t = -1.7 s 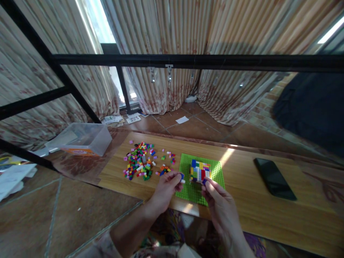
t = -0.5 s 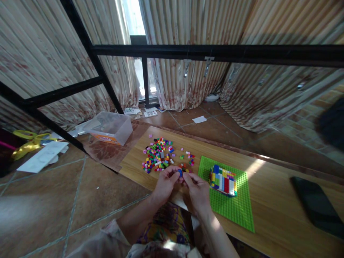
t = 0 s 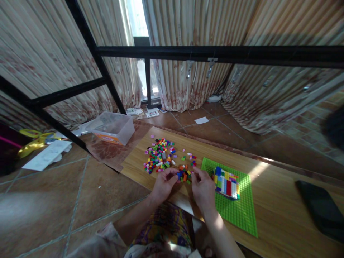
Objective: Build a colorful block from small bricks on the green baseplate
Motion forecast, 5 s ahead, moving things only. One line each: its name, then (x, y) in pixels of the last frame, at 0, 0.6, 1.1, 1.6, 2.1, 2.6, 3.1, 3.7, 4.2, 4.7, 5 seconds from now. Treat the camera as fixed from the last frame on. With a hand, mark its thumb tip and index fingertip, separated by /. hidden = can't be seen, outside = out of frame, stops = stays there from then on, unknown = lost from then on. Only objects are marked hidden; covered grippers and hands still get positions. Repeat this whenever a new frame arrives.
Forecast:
blue brick: (180, 175) (201, 179) (224, 170) (223, 170) (224, 169) (223, 171) stops
left hand: (181, 176)/(180, 173) (194, 185)/(194, 180) (184, 181)/(187, 180) stops
right hand: (193, 173)/(192, 168) (207, 180)/(205, 179) (228, 169)/(222, 170) (225, 169)/(220, 169) (224, 168)/(220, 168) (224, 170)/(220, 169) (223, 170)/(219, 170) (222, 169)/(218, 170) (228, 173)/(225, 167) (232, 189)/(227, 185) (198, 186)/(192, 182)

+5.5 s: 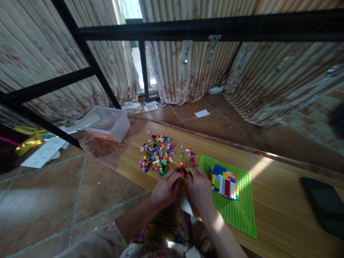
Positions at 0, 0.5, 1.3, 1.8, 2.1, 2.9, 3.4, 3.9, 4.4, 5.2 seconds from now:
orange brick: (183, 174) (183, 174) (228, 173) (222, 172) (222, 171) (224, 172) (226, 173) (221, 171) stops
left hand: (179, 181)/(185, 180) (179, 180)/(184, 177) (178, 179)/(183, 177) (178, 179)/(183, 177) (178, 179)/(183, 177) (178, 179)/(183, 178) (206, 171)/(209, 163) (215, 172)/(218, 170) (215, 172)/(217, 166) (165, 174)/(170, 174)
right hand: (190, 175)/(185, 170) (185, 177)/(180, 172) (229, 176)/(226, 172) (219, 173)/(220, 171) (224, 175)/(221, 172) (222, 173)/(217, 175) (233, 173)/(225, 170) (231, 174)/(221, 171) (231, 174)/(222, 170) (195, 191)/(190, 185)

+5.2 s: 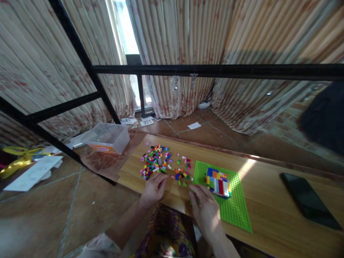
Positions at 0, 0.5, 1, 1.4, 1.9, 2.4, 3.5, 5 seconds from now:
lime green brick: (184, 185) (185, 184) (223, 176) (219, 173) (219, 174) (219, 175) (219, 175) hidden
right hand: (194, 192)/(189, 188) (188, 185)/(183, 183) (226, 176)/(225, 175) (220, 173)/(218, 173) (221, 173)/(219, 172) (221, 173)/(218, 175) (180, 182)/(176, 183) (219, 175)/(217, 177)

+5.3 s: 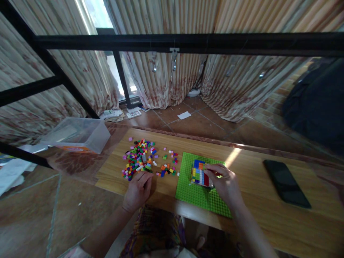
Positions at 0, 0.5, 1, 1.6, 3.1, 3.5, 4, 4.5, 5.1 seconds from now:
small white brick: (178, 174) (178, 174) (192, 171) (211, 167) (206, 167) hidden hidden hidden hidden
yellow brick: (171, 171) (171, 171) (171, 171) (171, 171) (171, 171) (171, 171) (172, 172) (172, 170) (212, 164)
right hand: (207, 170)/(204, 169) (180, 178)/(176, 177) (181, 177)/(174, 178) (215, 167)/(210, 165) (207, 165)/(205, 157) (208, 164)/(208, 159) (173, 175)/(169, 170) (173, 172)/(170, 170) (214, 165)/(212, 163)

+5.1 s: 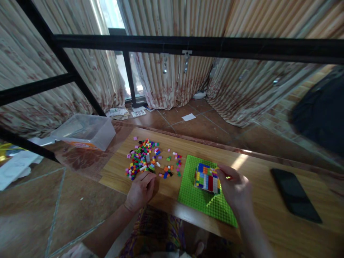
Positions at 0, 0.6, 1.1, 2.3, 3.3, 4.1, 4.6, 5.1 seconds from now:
black brick: (170, 174) (170, 174) (170, 174) (170, 174) (180, 174) (178, 185) (202, 197) (215, 171)
left hand: (154, 179)/(158, 179) (154, 180)/(158, 178) (154, 180)/(158, 178) (154, 180)/(158, 179) (154, 180)/(158, 179) (178, 189)/(180, 192) (176, 203)/(177, 208) (161, 182)/(163, 178)
right hand: (220, 171)/(218, 168) (215, 168)/(212, 170) (213, 168)/(212, 168) (206, 170)/(204, 168) (180, 177)/(179, 176) (182, 192)/(178, 185) (204, 208)/(202, 197) (217, 172)/(214, 169)

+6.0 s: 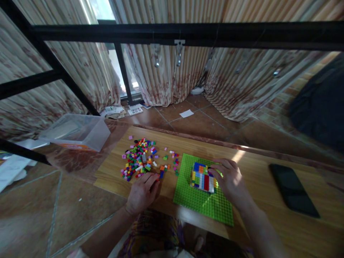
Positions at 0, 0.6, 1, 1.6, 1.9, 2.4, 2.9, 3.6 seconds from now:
long red brick: hidden hidden hidden hidden hidden hidden (159, 172) (159, 184)
white brick: hidden hidden hidden hidden hidden hidden (165, 169) (170, 179)
left hand: (158, 182)/(160, 177) (158, 183)/(160, 179) (158, 183)/(161, 178) (160, 189)/(163, 186) (161, 193)/(162, 192) (161, 192)/(159, 195) (157, 188)/(157, 178) (158, 186)/(161, 180)
right hand: (211, 168)/(208, 170) (207, 167)/(206, 167) (209, 168)/(206, 167) (178, 172)/(176, 167) (145, 170)/(141, 170) (140, 170)/(139, 173) (166, 170)/(165, 171) (170, 180)/(169, 181)

